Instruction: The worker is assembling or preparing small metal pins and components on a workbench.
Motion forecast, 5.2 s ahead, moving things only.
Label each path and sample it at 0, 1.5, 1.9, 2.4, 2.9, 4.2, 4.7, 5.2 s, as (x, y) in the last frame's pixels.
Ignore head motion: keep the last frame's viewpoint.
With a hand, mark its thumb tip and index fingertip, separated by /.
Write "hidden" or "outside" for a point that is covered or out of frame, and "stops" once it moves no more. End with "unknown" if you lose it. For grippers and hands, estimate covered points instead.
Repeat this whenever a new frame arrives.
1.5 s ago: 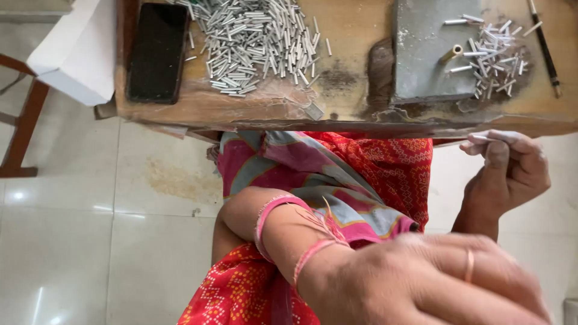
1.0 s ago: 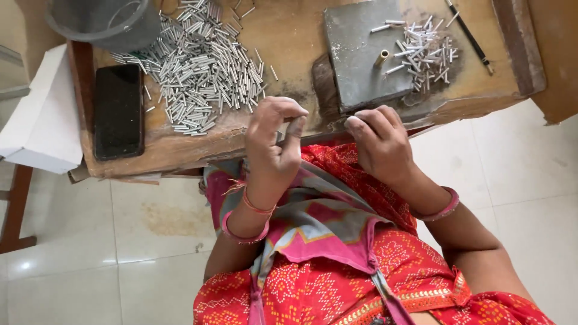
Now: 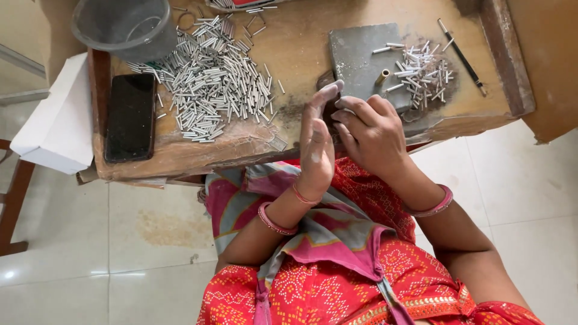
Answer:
left hand: (317, 121)/(333, 89) (286, 100)/(284, 90) (325, 131)/(337, 119) (356, 145)/(358, 143) (371, 144)/(370, 143) (368, 102)/(362, 92) stops
right hand: (338, 125)/(336, 114) (350, 147)/(352, 133) (354, 143)/(358, 138) (370, 153)/(364, 147) (381, 146)/(393, 143) (384, 82)/(380, 79) (383, 86)/(379, 81) (376, 90)/(372, 82)

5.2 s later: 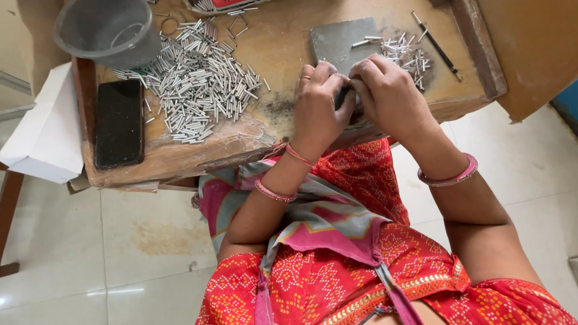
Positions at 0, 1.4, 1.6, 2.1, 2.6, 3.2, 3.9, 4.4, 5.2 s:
left hand: (352, 94)/(347, 83) (364, 114)/(360, 105) (354, 123)/(355, 117) (318, 118)/(319, 112) (288, 119)/(286, 116) (319, 177)/(326, 171) (306, 179)/(306, 171) (308, 188)/(311, 183) (248, 92)/(249, 85)
right hand: (360, 80)/(355, 73) (380, 101)/(380, 100) (379, 120)/(390, 102) (364, 108)/(364, 108) (316, 119)/(317, 108) (346, 141)/(349, 136) (378, 106)/(382, 104) (372, 111)/(374, 107) (383, 115)/(384, 109)

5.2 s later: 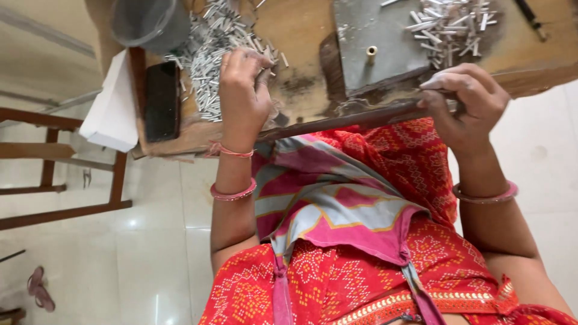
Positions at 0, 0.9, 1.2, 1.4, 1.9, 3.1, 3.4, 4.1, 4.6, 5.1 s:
small white-silver metal pin: hidden hidden hidden hidden (370, 122) (383, 125) (384, 126) (388, 130) (378, 123) (385, 132)
left hand: (269, 73)/(267, 66) (360, 113)/(362, 103) (360, 123)/(364, 114) (363, 132)/(367, 116) (366, 129)/(355, 123) (380, 130)/(371, 125) (378, 127)/(369, 123) (384, 137)/(376, 132) (372, 129)/(362, 127) (376, 131)/(376, 134)
right hand: (428, 88)/(430, 81) (383, 111)/(378, 110) (385, 112)/(378, 111) (385, 122)/(380, 112) (395, 128)/(395, 123) (393, 127)/(395, 122) (392, 131)/(396, 112) (391, 131)/(396, 119) (407, 130)/(413, 125) (394, 132)/(398, 126)

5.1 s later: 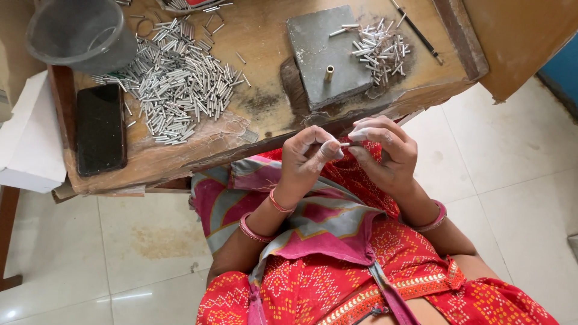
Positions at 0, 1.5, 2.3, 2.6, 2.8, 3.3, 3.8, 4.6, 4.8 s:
left hand: (335, 144)/(335, 147) (345, 151)/(338, 150) (346, 153)/(335, 154) (351, 164)/(336, 160) (346, 152)/(336, 155) (336, 142)/(327, 143) (303, 122)/(294, 98) (281, 128)/(277, 90) (275, 119)/(279, 96)
right hand: (352, 143)/(356, 137) (353, 150)/(358, 145) (355, 155)/(357, 150) (358, 161)/(357, 156) (353, 153)/(352, 146) (341, 136)/(344, 132) (385, 63)/(411, 38) (295, 109)/(292, 100) (295, 111)/(294, 102)

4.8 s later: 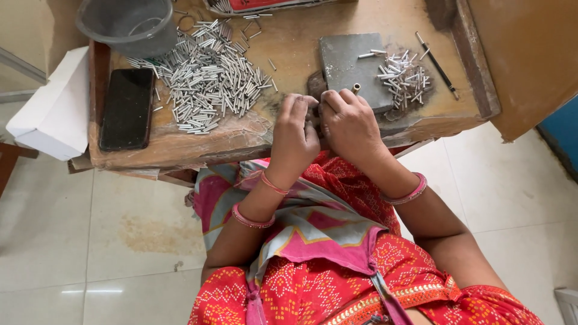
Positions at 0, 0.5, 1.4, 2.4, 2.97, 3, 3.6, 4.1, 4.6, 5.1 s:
left hand: (306, 122)/(315, 102) (316, 117)/(316, 109) (318, 118)/(318, 108) (317, 122)/(316, 110) (321, 115)/(317, 99) (321, 115)/(317, 99) (359, 166)/(366, 160) (363, 162)/(363, 163) (358, 105)/(345, 77) (355, 108)/(349, 100)
right hand: (324, 118)/(325, 110) (322, 116)/(323, 109) (351, 138)/(351, 132) (347, 140)/(348, 135) (357, 142)/(358, 140) (359, 143)/(360, 143) (369, 164)/(361, 164) (368, 167)/(376, 158) (377, 108)/(378, 104) (364, 96)/(362, 90)

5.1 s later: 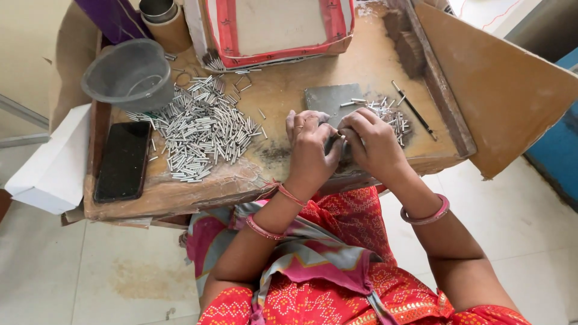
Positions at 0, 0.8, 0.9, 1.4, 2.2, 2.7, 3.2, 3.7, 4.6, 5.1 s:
left hand: (340, 141)/(334, 135) (336, 140)/(329, 132) (336, 139)/(329, 132) (333, 142)/(328, 133) (333, 137)/(327, 128) (333, 140)/(329, 128) (332, 141)/(329, 127) (335, 138)/(330, 128) (359, 183)/(355, 186) (347, 182)/(344, 179)
right hand: (347, 131)/(344, 126) (340, 141)/(333, 123) (340, 140)/(336, 118) (342, 133)/(345, 118) (340, 127)/(344, 119) (340, 124)/(344, 121) (336, 129)/(341, 126) (344, 119)/(347, 119) (386, 180)/(386, 175) (365, 195)/(369, 188)

